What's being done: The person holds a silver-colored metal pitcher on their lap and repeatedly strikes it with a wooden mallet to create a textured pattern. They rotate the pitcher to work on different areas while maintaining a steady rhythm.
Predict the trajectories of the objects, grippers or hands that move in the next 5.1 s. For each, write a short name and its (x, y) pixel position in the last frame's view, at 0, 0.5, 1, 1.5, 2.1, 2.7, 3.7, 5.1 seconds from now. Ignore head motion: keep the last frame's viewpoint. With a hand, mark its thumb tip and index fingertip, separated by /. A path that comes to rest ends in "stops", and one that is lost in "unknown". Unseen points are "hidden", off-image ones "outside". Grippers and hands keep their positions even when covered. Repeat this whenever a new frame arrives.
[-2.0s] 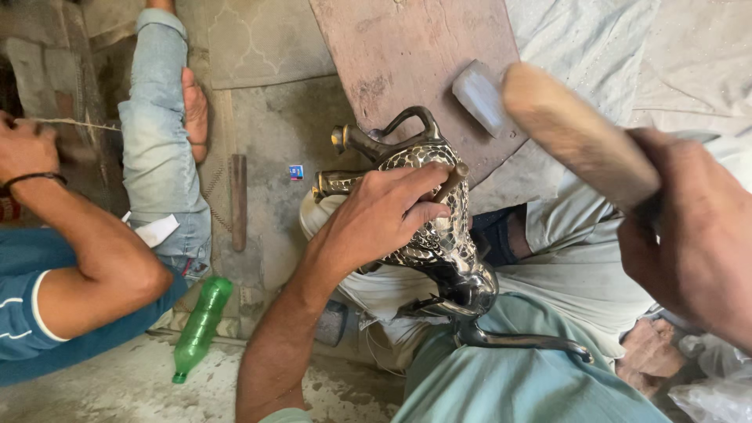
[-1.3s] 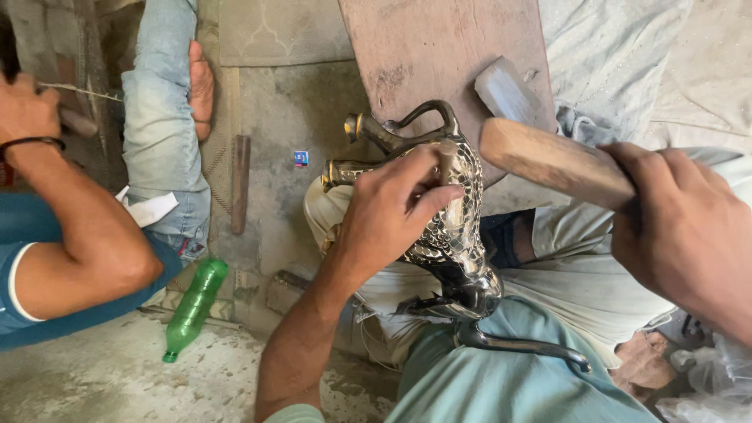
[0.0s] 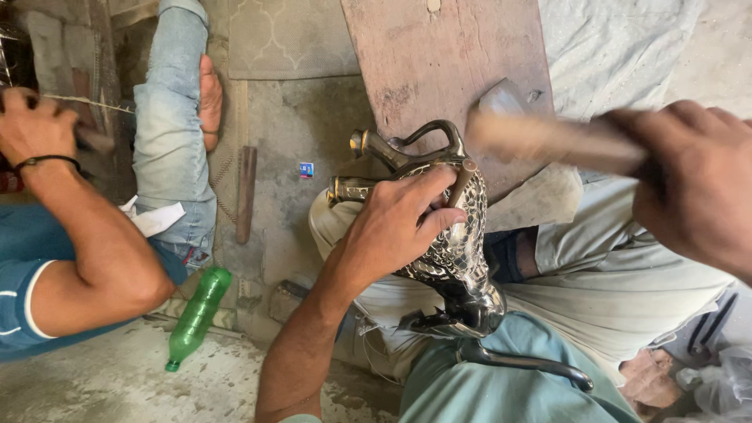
patterned metal elephant-shaped pitcher: (447, 235) (445, 236) (443, 236) (446, 240) (448, 239) (453, 231) (465, 194) (471, 227)
wooden mallet stick: (570, 143) (623, 100) (557, 147) (569, 164) (601, 159) (549, 121) (687, 211) (607, 187)
small metal chisel: (461, 183) (452, 185) (446, 190) (453, 190) (464, 188) (423, 174) (355, 229) (441, 213)
left hand: (467, 216)/(454, 184) (455, 216)/(442, 191) (451, 218)/(435, 193) (452, 220)/(444, 189) (460, 217)/(457, 183) (448, 195)/(426, 190) (387, 232)/(368, 220) (468, 217)/(448, 202)
right hand: (645, 179)/(608, 114) (625, 181)/(637, 125) (635, 195)/(610, 133) (629, 199)/(628, 124) (637, 218)/(632, 148) (628, 128)/(579, 87) (662, 250)/(694, 219) (657, 219)/(643, 161)

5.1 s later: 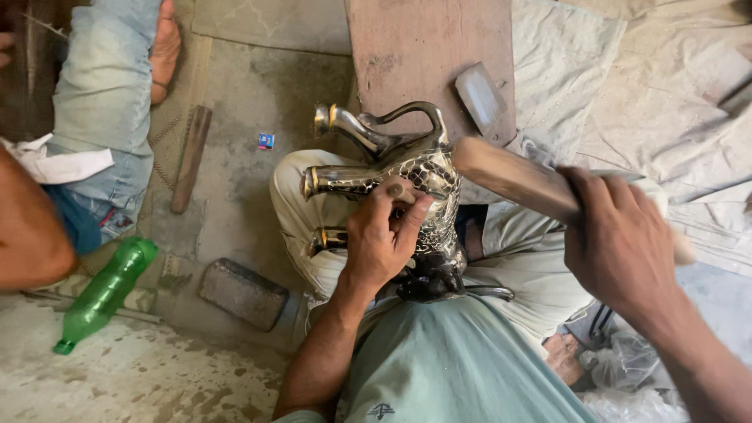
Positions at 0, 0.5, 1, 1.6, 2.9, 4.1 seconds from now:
patterned metal elephant-shaped pitcher: (428, 209) (432, 223) (438, 219) (441, 217) (449, 217) (457, 204)
wooden mallet stick: (541, 188) (491, 159) (501, 141) (506, 146) (531, 162) (520, 128)
left hand: (426, 200)/(409, 184) (424, 200)/(411, 192) (434, 199)/(420, 196) (437, 198)/(425, 178) (427, 191)/(415, 187) (444, 192)/(423, 186)
right hand: (576, 218)/(570, 168) (581, 152)/(543, 109) (601, 146)/(550, 82) (603, 143)/(568, 80) (626, 158)/(581, 113) (599, 106)/(571, 86)

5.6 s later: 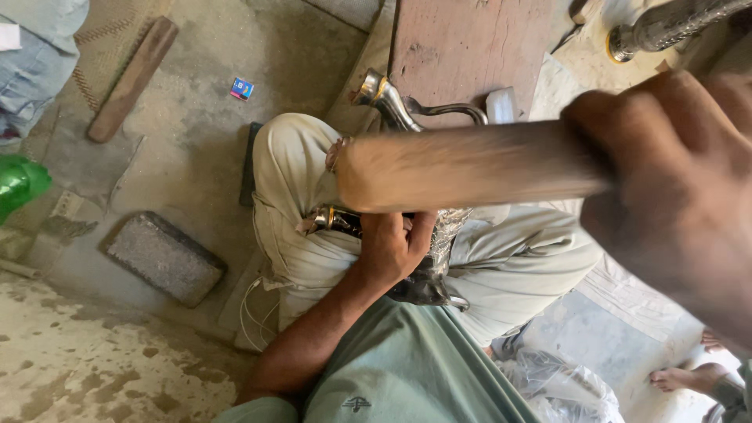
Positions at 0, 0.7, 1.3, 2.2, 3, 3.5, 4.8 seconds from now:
patterned metal elephant-shaped pitcher: (442, 227) (446, 222) (421, 216) (401, 216) (397, 220) (401, 222) (406, 207)
wooden mallet stick: (488, 165) (505, 171) (514, 193) (486, 228) (497, 238) (506, 235) (499, 215)
small metal chisel: hidden (413, 199) (340, 181) (426, 202) (414, 200) (421, 202) (392, 178)
left hand: (435, 203)/(426, 190) (430, 207)/(418, 200) (373, 194)/(355, 184) (412, 213)/(432, 190) (405, 213)/(417, 196) (408, 217)/(426, 193) (396, 202)/(402, 172)
right hand: (618, 178)/(591, 158) (609, 167)/(577, 129) (570, 238)/(588, 186) (502, 259)/(520, 227) (515, 266)/(534, 237) (506, 270)/(530, 241) (516, 259)/(530, 217)

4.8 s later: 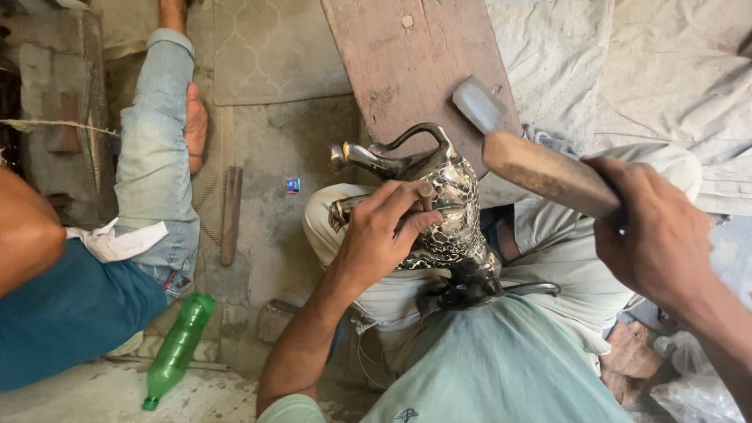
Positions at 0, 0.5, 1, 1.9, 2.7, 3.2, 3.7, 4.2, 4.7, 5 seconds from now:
patterned metal elephant-shaped pitcher: (449, 217) (451, 226) (448, 229) (460, 220) (459, 216) (459, 217) (458, 215) (457, 219) (463, 213) (468, 217)
wooden mallet stick: (562, 179) (645, 102) (535, 177) (560, 163) (507, 134) (511, 136) (532, 100) (522, 157) (535, 131) (515, 138)
small metal chisel: (424, 199) (442, 193) (440, 202) (436, 199) (430, 196) (431, 196) (432, 197) (431, 203) (406, 207) (428, 212)
left hand: (438, 217)/(430, 190) (448, 217)/(439, 185) (446, 219)/(436, 193) (454, 214)/(437, 200) (452, 209)/(431, 195) (448, 209)/(430, 200) (447, 211)/(431, 198) (446, 211)/(427, 206) (434, 214)/(420, 210) (450, 217)/(437, 210)
right hand: (608, 215)/(597, 165) (585, 190)/(593, 142) (607, 191)/(592, 134) (637, 180)/(617, 137) (590, 109)/(560, 70) (594, 136)/(568, 86) (586, 149)/(575, 104) (590, 155)/(574, 121) (629, 132)/(584, 93) (603, 132)/(544, 91)

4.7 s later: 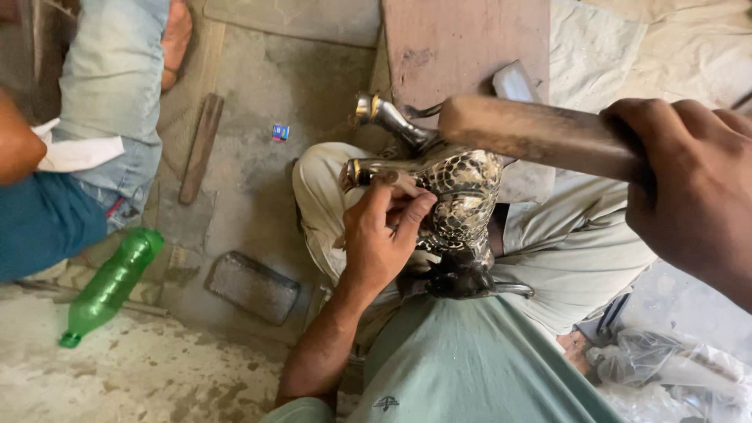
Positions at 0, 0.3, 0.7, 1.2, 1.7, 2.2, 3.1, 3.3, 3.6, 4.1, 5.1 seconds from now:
patterned metal elephant-shaped pitcher: (458, 202) (462, 206) (466, 200) (464, 215) (463, 215) (462, 215) (457, 206) (455, 207) (454, 199) (451, 198) (449, 215)
wooden mallet stick: (552, 136) (532, 138) (524, 88) (508, 160) (513, 163) (519, 152) (553, 157) (563, 177) (601, 152) (618, 160) (546, 199)
small metal chisel: (402, 183) (423, 193) (426, 189) (429, 194) (430, 198) (428, 198) (458, 191) (452, 191) (447, 191) (446, 196) (434, 201)
left hand: (429, 197)/(415, 189) (445, 203)/(433, 193) (450, 204)/(434, 200) (448, 204)/(435, 197) (447, 208)/(434, 198) (442, 209)/(432, 198) (454, 212)/(464, 170) (450, 210)/(459, 178) (446, 210)/(457, 174) (442, 214)/(452, 179) (439, 215)/(446, 192)
right hand: (639, 159)/(612, 110) (617, 153)/(578, 97) (598, 143)/(581, 85) (613, 164)/(581, 101) (615, 176)/(578, 128) (607, 174)/(578, 120) (615, 174)/(607, 146) (618, 195)/(626, 154) (611, 204)/(614, 161) (594, 204)/(609, 172) (631, 221)/(626, 185)

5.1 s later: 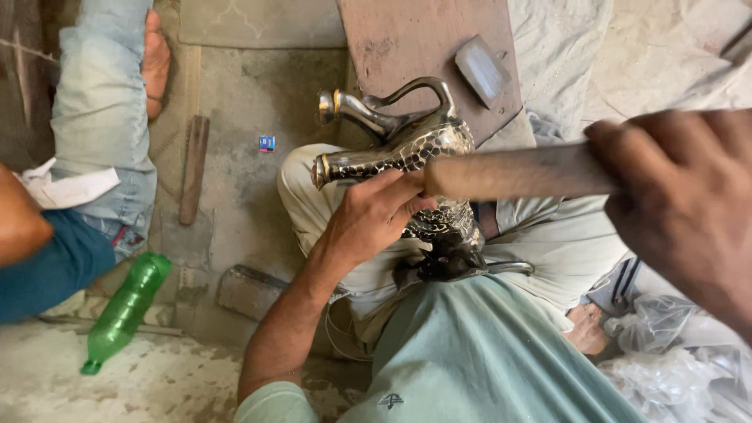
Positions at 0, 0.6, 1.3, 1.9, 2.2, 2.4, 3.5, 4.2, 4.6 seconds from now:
patterned metal elephant-shaped pitcher: (439, 202) (447, 184) (452, 177) (451, 177) (446, 182) (444, 177) (448, 195) (438, 183) (437, 183)
wooden mallet stick: (535, 173) (528, 135) (662, 75) (655, 112) (552, 164) (534, 171) (529, 138) (558, 159) (556, 172)
small metal chisel: (423, 190) (424, 193) (432, 193) (433, 195) (434, 196) (431, 200) (416, 215) stops
left hand: (430, 204)/(433, 180) (445, 202)/(424, 187) (449, 201)/(433, 184) (445, 207)/(434, 182) (442, 207)/(437, 183) (438, 207)/(435, 185) (439, 211)/(419, 203) stops
right hand: (625, 183)/(612, 146) (619, 135)/(591, 106) (587, 137)/(583, 109) (621, 152)/(620, 108) (631, 167)/(614, 131) (633, 176)/(599, 134) (593, 141)/(573, 113) (567, 160)/(583, 105) (573, 151)/(578, 112)

